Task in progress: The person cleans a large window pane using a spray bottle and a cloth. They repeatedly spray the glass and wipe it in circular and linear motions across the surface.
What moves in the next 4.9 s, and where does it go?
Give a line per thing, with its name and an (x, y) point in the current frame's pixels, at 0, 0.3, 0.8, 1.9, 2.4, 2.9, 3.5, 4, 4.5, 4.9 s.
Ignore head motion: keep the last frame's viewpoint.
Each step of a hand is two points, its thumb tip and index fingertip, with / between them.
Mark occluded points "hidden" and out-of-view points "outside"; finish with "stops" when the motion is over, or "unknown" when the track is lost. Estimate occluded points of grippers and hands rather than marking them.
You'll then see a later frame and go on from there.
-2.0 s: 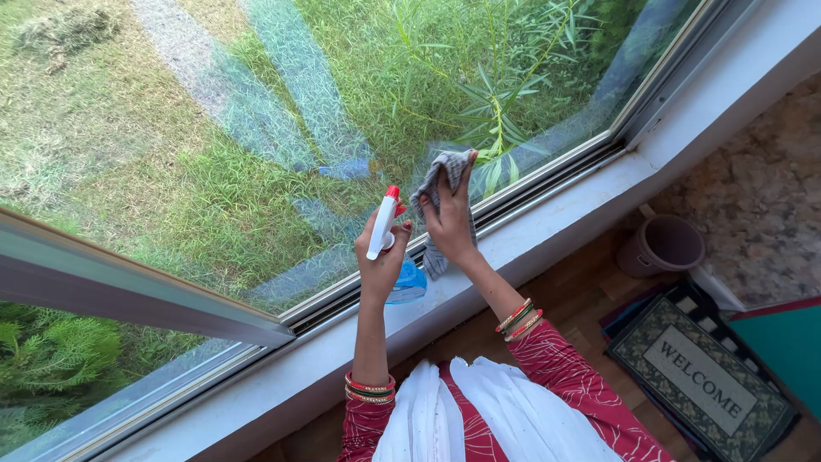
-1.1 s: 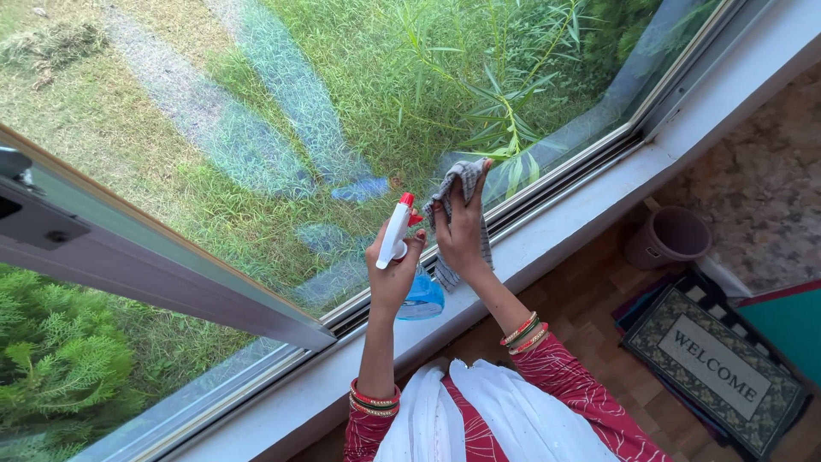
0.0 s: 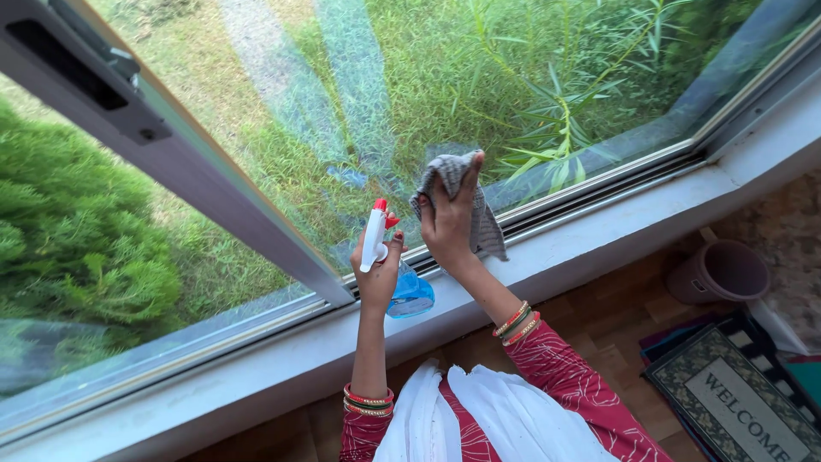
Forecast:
spray bottle with blue liquid and red nozzle: (381, 253) (371, 266) (356, 272) (327, 293) (328, 294) (329, 293) (349, 284) (366, 275) (395, 263) (421, 259)
grey checked cloth: (454, 187) (435, 213) (415, 205) (389, 239) (381, 234) (391, 236) (402, 243) (415, 224) (448, 192) (468, 203)
left hand: (400, 234)/(385, 213) (390, 245)/(375, 228) (374, 254)/(356, 234) (347, 277)/(330, 253) (350, 279)/(337, 258) (350, 278)/(337, 254) (370, 268)/(353, 245) (388, 261)/(373, 237) (415, 252)/(406, 226) (441, 246)/(433, 224)
right hand: (424, 198)/(432, 170) (407, 226)/(406, 204) (383, 217)/(385, 193) (362, 251)/(366, 230) (354, 249)/(355, 225) (366, 246)/(370, 225) (380, 255)/(386, 234) (393, 235)/(399, 215) (426, 207)/(436, 178) (453, 214)/(459, 189)

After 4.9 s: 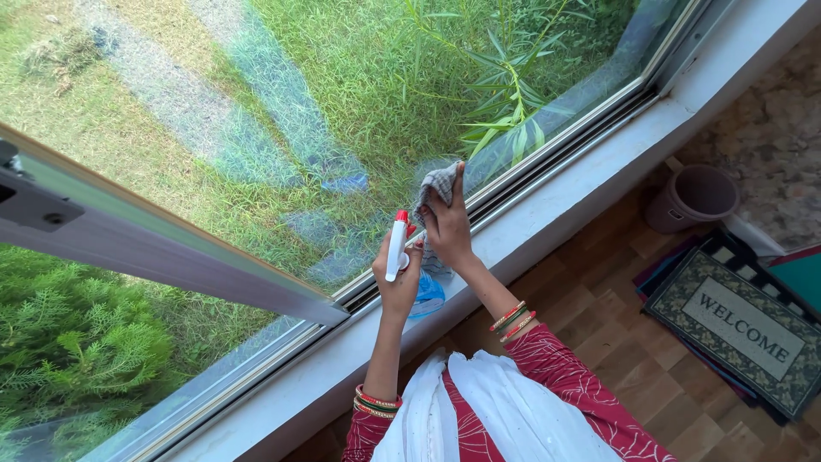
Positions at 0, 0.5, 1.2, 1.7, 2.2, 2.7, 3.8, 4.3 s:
spray bottle with blue liquid and red nozzle: (403, 261) (435, 240) (459, 228) (460, 219) (476, 204) (503, 183) (554, 146) (568, 134)
grey checked cloth: (437, 193) (464, 156) (484, 131) (497, 148) (503, 128) (547, 103) (574, 85) (588, 65)
left hand: (420, 243)/(407, 223) (452, 222)/(437, 203) (476, 212)/(463, 191) (481, 203)/(470, 182) (494, 189)/(481, 166) (522, 166)/(508, 147) (569, 128)/(554, 110) (583, 113)/(567, 97)
right hand: (425, 207)/(425, 180) (451, 178)/(447, 154) (475, 156)/(470, 129) (488, 163)/(484, 140) (494, 148)/(488, 128) (535, 117)/(551, 80) (568, 104)/(562, 81) (581, 89)/(577, 64)

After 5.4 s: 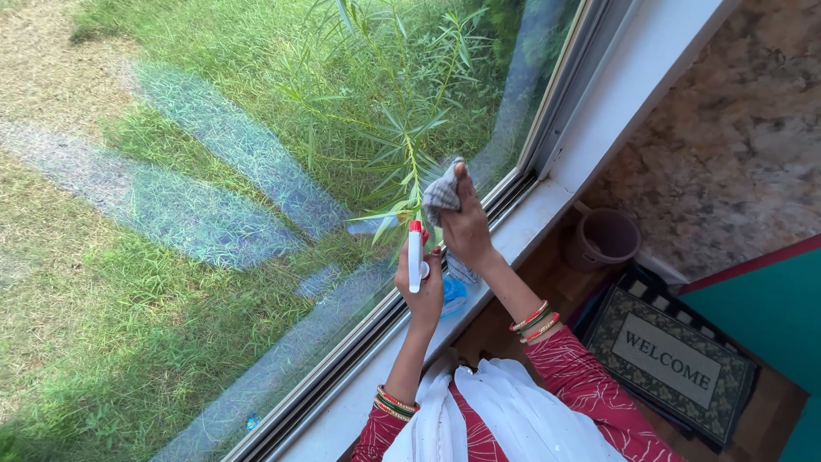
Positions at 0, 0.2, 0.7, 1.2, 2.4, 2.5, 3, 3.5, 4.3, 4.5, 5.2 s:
spray bottle with blue liquid and red nozzle: (422, 268) (422, 268) (423, 268) (435, 264) (473, 227) (479, 223) (487, 211) (502, 198) (497, 201) (496, 202) (477, 220)
grey checked cloth: (444, 198) (462, 181) (442, 197) (463, 190) (506, 138) (510, 136) (506, 134) (524, 130) (509, 132) (507, 146) (495, 148)
left hand: (436, 250)/(418, 230) (435, 248)/(418, 230) (433, 250)/(416, 231) (444, 241)/(425, 229) (485, 210)/(470, 192) (490, 207)/(475, 186) (500, 194)/(483, 178) (515, 181)/(499, 162) (514, 187)/(491, 166) (515, 190)/(491, 170) (492, 205)/(474, 185)
right hand: (439, 207)/(435, 189) (458, 193)/(452, 168) (434, 212)/(430, 192) (451, 204)/(448, 181) (496, 153)/(503, 119) (500, 151)/(512, 115) (493, 154)/(491, 130) (512, 145)/(523, 113) (503, 147)/(494, 132) (498, 160)/(492, 148) (491, 167)/(484, 149)

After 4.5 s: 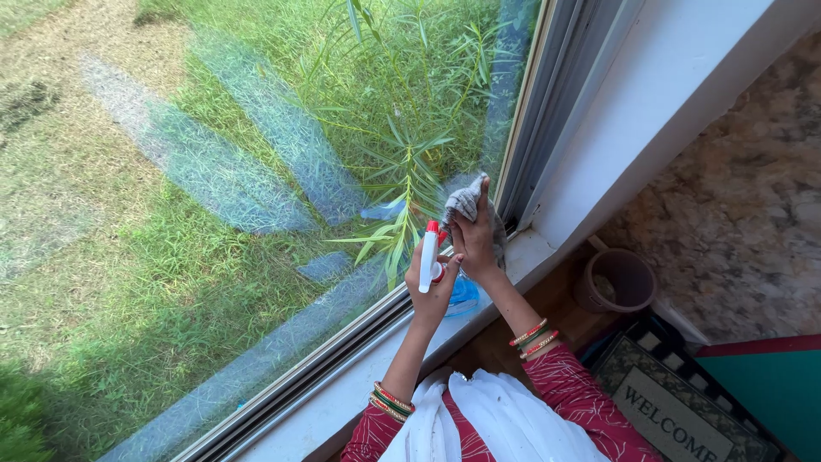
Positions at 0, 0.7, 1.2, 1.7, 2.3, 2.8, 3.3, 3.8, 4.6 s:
spray bottle with blue liquid and red nozzle: (435, 269) (409, 288) (373, 317) (350, 333) (328, 353) (300, 377) (275, 399) (264, 400) (269, 406)
grey checked cloth: (463, 204) (440, 211) (432, 217) (412, 248) (370, 286) (337, 294) (331, 306) (315, 329) (310, 333)
left hand: (459, 257)/(434, 234) (429, 273)/(410, 250) (393, 298)/(371, 275) (370, 316)/(348, 294) (346, 333)/(325, 311) (321, 357)/(296, 332) (295, 375)/(268, 354) (283, 379)/(257, 359) (291, 386)/(261, 366)
right hand: (452, 218)/(446, 204) (435, 230)/(425, 211) (415, 232)/(418, 202) (401, 264)/(402, 235) (354, 301)/(351, 281) (328, 310)/(316, 293) (322, 322)/(315, 295) (306, 345)/(297, 326) (304, 351)/(288, 334)

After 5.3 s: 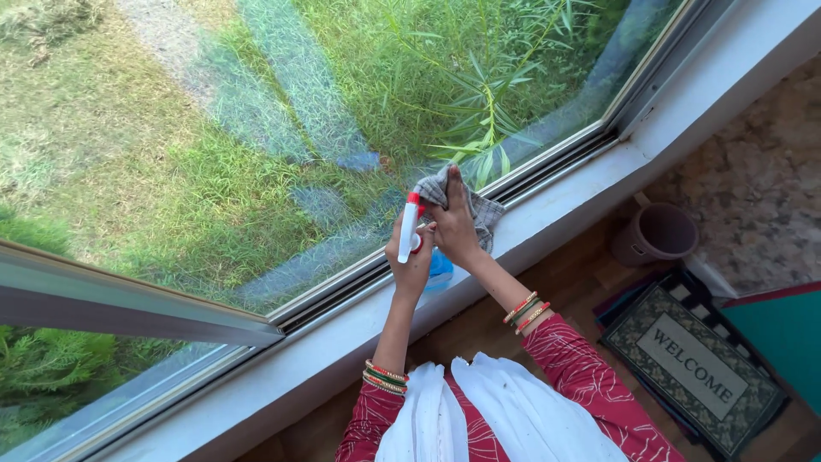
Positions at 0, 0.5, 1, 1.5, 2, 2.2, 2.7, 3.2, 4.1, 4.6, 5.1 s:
spray bottle with blue liquid and red nozzle: (413, 241) (374, 266) (351, 275) (350, 269) (330, 281) (321, 288) (314, 290) (321, 295) (279, 318) (273, 323) (286, 323)
grey checked cloth: (444, 194) (410, 197) (396, 190) (398, 196) (380, 230) (373, 226) (361, 238) (352, 240) (331, 263) (308, 265) (323, 236)
left hand: (430, 229)/(412, 205) (394, 249)/(373, 226) (369, 261)/(351, 236) (369, 256)/(351, 231) (351, 268)/(332, 243) (340, 275)/(323, 248) (338, 277)/(321, 254) (346, 286)/(321, 262) (298, 301)/(277, 278) (289, 307)/(266, 288) (307, 307)/(285, 283)
right hand: (424, 218)/(421, 198) (401, 219)/(392, 197) (390, 210)/(388, 179) (394, 210)/(394, 180) (365, 244)/(358, 228) (361, 240)/(358, 216) (347, 252)/(341, 233) (341, 258)/(331, 234) (303, 282)/(300, 258) (287, 290)/(284, 270) (312, 256)/(306, 235)

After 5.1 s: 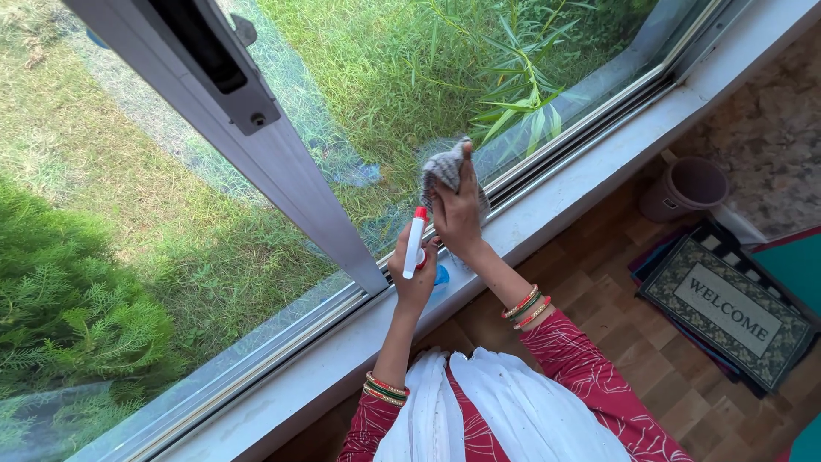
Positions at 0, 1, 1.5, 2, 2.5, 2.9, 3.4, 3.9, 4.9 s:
spray bottle with blue liquid and red nozzle: (418, 257) (448, 228) (468, 206) (485, 200) (507, 191) (517, 183) (517, 174) (531, 160) (573, 134)
grey checked cloth: (446, 172) (479, 159) (510, 113) (535, 123) (532, 118) (564, 92) (556, 100) (591, 81) (619, 42)
left hand: (436, 241)/(416, 219) (465, 214)/(449, 190) (489, 193)/(473, 171) (505, 185)/(488, 165) (525, 174)/(506, 155) (533, 167)/(516, 148) (540, 162)/(525, 139) (550, 147)/(540, 130) (589, 116)/(575, 98)
right hand: (435, 193)/(429, 173) (474, 174)/(467, 154) (506, 134)/(494, 115) (528, 138)/(527, 107) (530, 135)/(519, 112) (559, 107)/(561, 73) (551, 117)/(548, 90) (583, 98)/(595, 61) (610, 66)/(605, 38)

